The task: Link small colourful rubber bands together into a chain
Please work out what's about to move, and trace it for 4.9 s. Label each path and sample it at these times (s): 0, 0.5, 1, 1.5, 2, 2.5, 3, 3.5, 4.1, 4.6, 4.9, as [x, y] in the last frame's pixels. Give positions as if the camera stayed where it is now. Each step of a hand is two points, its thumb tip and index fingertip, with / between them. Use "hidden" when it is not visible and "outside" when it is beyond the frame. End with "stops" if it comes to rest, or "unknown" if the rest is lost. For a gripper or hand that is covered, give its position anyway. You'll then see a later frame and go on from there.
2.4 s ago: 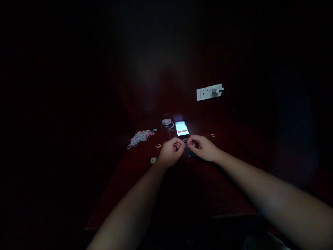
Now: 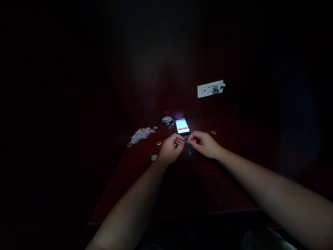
small blue rubber band: [186, 142] [187, 142] [190, 149] [190, 151] [191, 151] [192, 152] hidden hidden hidden hidden hidden
left hand: [184, 143]/[184, 142] [185, 143]/[185, 144] [186, 148]/[185, 149] [187, 152]/[188, 153] [190, 154]/[189, 152] [191, 153]/[190, 152] [187, 151]/[188, 151] [189, 153]/[190, 152] [144, 137]/[145, 138] stops
right hand: [189, 142]/[189, 144] [190, 143]/[189, 144] [195, 146]/[193, 146] [195, 149]/[193, 149] [193, 150]/[191, 150] [193, 150]/[192, 150] [195, 148]/[193, 149] [193, 150]/[193, 151] [193, 140]/[190, 140] [193, 139]/[191, 137] [193, 139]/[191, 137]

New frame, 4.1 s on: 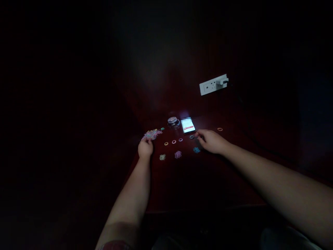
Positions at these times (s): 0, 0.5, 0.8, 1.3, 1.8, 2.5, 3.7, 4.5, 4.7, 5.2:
small yellow rubber band: hidden hidden hidden [147, 135] [205, 136] [203, 141] [200, 138] [195, 136] stops
left hand: [152, 139]/[153, 139] [153, 139]/[153, 139] [152, 137]/[152, 138] [148, 136]/[148, 136] [203, 137]/[195, 135] [204, 144]/[197, 138] [199, 141]/[196, 136] [194, 137]/[193, 134] stops
right hand: [199, 138]/[196, 138] [199, 138]/[197, 136] [198, 138]/[197, 136] [201, 133]/[198, 132] [217, 113]/[216, 114] [205, 142]/[202, 140] [202, 138]/[203, 140] [196, 136]/[195, 135] [197, 135]/[198, 135] [195, 138]/[197, 139]

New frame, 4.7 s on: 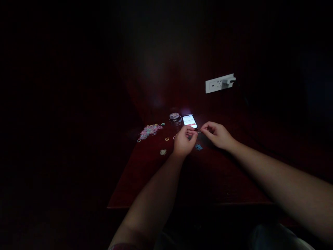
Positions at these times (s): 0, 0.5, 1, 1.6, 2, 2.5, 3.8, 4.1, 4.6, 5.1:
left hand: [197, 134]/[195, 130] [198, 134]/[196, 130] [197, 134]/[196, 130] [196, 133]/[194, 130] [199, 136]/[198, 134] stops

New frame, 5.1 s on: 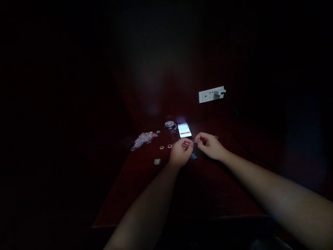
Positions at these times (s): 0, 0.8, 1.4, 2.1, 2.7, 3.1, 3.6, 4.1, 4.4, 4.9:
small yellow rubber band: [194, 143] [195, 143] [195, 143] [192, 142] [177, 157] [154, 158] [157, 161] [158, 161] hidden hidden
left hand: [192, 145]/[193, 145] [193, 146]/[194, 145] [194, 146]/[194, 145] [191, 145]/[192, 143] [173, 159]/[174, 158] [152, 161]/[152, 159] [154, 163]/[154, 162] [154, 164]/[155, 161] [152, 163]/[153, 157] [160, 163]/[163, 159]
right hand: [196, 144]/[196, 144] [196, 143]/[197, 143] [195, 145]/[196, 143] [195, 143]/[195, 144] [193, 149]/[193, 151] stops

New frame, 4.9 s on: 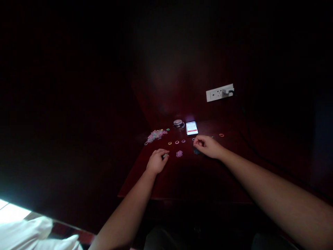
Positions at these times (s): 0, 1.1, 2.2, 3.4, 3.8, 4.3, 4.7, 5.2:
left hand: [168, 156]/[170, 153] [165, 158]/[170, 154] [168, 155]/[167, 152] [167, 154]/[167, 152] [166, 154]/[167, 152] [167, 154]/[167, 153] [156, 146]/[158, 146] [157, 140]/[158, 137]

